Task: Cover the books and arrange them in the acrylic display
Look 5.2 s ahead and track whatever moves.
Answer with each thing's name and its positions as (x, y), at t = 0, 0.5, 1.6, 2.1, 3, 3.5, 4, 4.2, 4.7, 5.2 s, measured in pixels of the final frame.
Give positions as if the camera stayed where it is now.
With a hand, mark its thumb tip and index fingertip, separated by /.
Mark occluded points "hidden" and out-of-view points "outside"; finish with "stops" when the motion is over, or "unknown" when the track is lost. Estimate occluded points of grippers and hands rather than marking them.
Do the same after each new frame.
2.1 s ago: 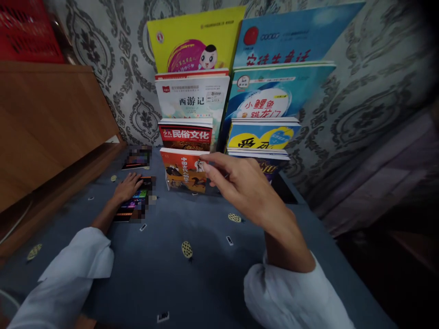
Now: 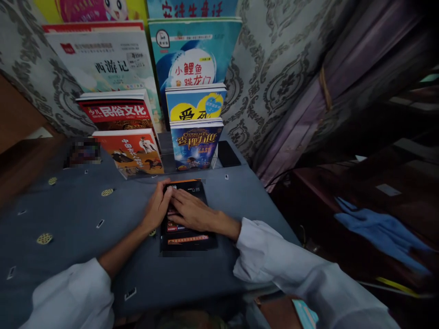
black and orange animal book with lion cover: (187, 216) (186, 216) (186, 216) (186, 216) (186, 213) (186, 204) stops
left hand: (170, 187)/(170, 182) (171, 190)/(171, 183) (191, 204)/(198, 188) (190, 214)/(210, 210) (204, 254)/(224, 251) (192, 236)/(220, 236) (194, 220)/(204, 211) (173, 193)/(179, 184) (165, 187)/(174, 181) (165, 187)/(174, 182)
right hand: (167, 219)/(163, 197) (194, 200)/(190, 185) (203, 182)/(193, 175) (202, 183)/(192, 177) (201, 183)/(191, 179) (200, 187)/(192, 180) (197, 194)/(190, 185) (198, 195)/(191, 185) (168, 213)/(162, 201) (168, 250)/(155, 227)

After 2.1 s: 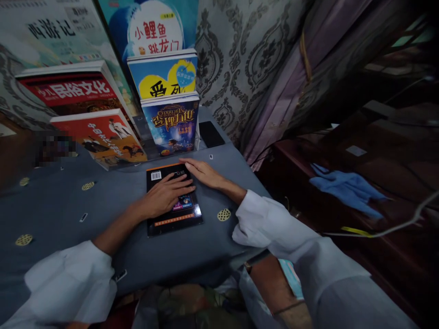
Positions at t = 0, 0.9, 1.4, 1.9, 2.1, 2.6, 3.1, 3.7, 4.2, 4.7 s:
black and orange animal book with lion cover: (172, 198) (171, 195) (171, 187) (173, 187) (172, 188) (171, 189) (171, 188) (173, 189) (171, 190) (159, 200)
left hand: (177, 196)/(196, 189) (190, 229)/(209, 224) (179, 216)/(206, 212) (179, 201)/(190, 192) (157, 178)/(163, 169) (149, 173)/(158, 167) (149, 174)/(159, 168) (147, 174)/(159, 167) (145, 174)/(156, 169) (152, 174)/(160, 170)
right hand: (185, 164)/(176, 160) (183, 165)/(175, 162) (184, 168)/(176, 163) (182, 177)/(175, 169) (183, 177)/(175, 169) (154, 198)/(147, 188) (156, 232)/(142, 213) (179, 186)/(174, 173) (179, 184)/(173, 179) (172, 199)/(168, 196)

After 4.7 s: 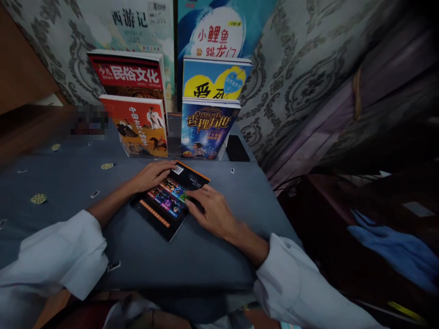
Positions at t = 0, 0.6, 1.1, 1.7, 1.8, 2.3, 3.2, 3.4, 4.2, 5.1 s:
left hand: (170, 170)/(179, 168) (183, 178)/(185, 169) (205, 209)/(210, 194) (186, 233)/(199, 209) (179, 219)/(188, 197) (169, 195)/(168, 179) (160, 169)/(164, 166) (160, 174)/(164, 170) (156, 176)/(166, 172) (158, 177)/(165, 171)
right hand: (186, 201)/(182, 196) (210, 176)/(203, 171) (215, 171)/(207, 165) (211, 176)/(203, 171) (210, 177)/(202, 172) (208, 180)/(200, 176) (201, 187)/(195, 177) (196, 189)/(192, 178) (180, 186)/(181, 172) (193, 233)/(187, 207)

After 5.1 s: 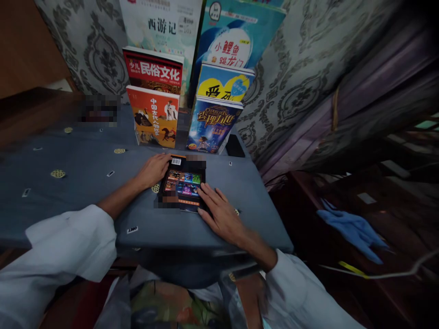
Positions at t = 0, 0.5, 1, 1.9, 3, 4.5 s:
black and orange animal book with lion cover: (183, 185) (183, 183) (184, 184) (184, 205) (207, 156) (196, 183)
left hand: (167, 164)/(173, 160) (168, 164)/(176, 160) (170, 165)/(175, 160) (174, 181)/(183, 173) (183, 155)/(186, 146) (177, 167)/(181, 160)
right hand: (198, 209)/(194, 189) (200, 210)/(194, 191) (201, 211)/(193, 194) (202, 245)/(191, 225) (224, 164)/(219, 166) (205, 172)/(201, 173)

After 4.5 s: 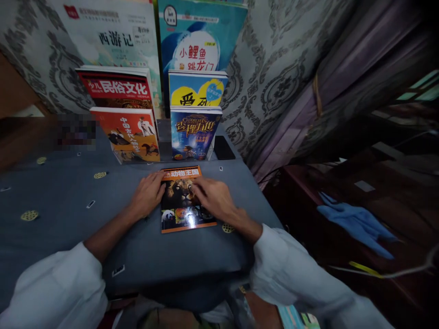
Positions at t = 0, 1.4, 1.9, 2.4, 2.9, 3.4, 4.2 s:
black and orange animal book with lion cover: (185, 198) (186, 199) (187, 197) (186, 198) (180, 199) (163, 193) (131, 142)
left hand: (164, 184)/(168, 175) (185, 183)/(186, 171) (208, 225)/(221, 209) (184, 205)/(189, 190) (164, 167)/(171, 172) (134, 154)/(153, 159) (74, 130)/(107, 132)
right hand: (193, 186)/(190, 187) (200, 163)/(193, 160) (199, 166)/(191, 163) (193, 186)/(188, 175) (189, 200)/(186, 184) (176, 180)/(180, 173) (151, 159)/(155, 131)

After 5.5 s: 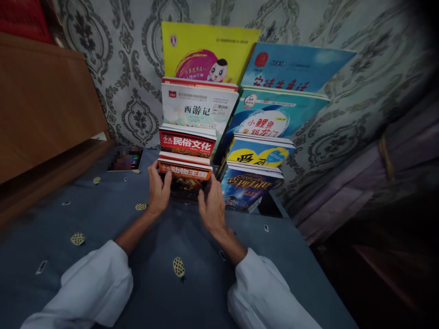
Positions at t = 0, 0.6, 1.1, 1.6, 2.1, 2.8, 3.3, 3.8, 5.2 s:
left hand: (169, 170)/(163, 160) (166, 168)/(168, 164) (167, 167)/(167, 161) (166, 167)/(166, 161) (166, 167)/(167, 164) (166, 167)/(166, 167) (166, 166)/(166, 164) (163, 164)/(161, 153) (135, 175)/(131, 168)
right hand: (202, 190)/(207, 171) (200, 192)/(200, 175) (200, 191)/(200, 174) (199, 192)/(201, 173) (198, 192)/(202, 173) (198, 193)/(202, 173) (198, 192)/(201, 174) (199, 192)/(200, 175) (151, 244)/(144, 230)

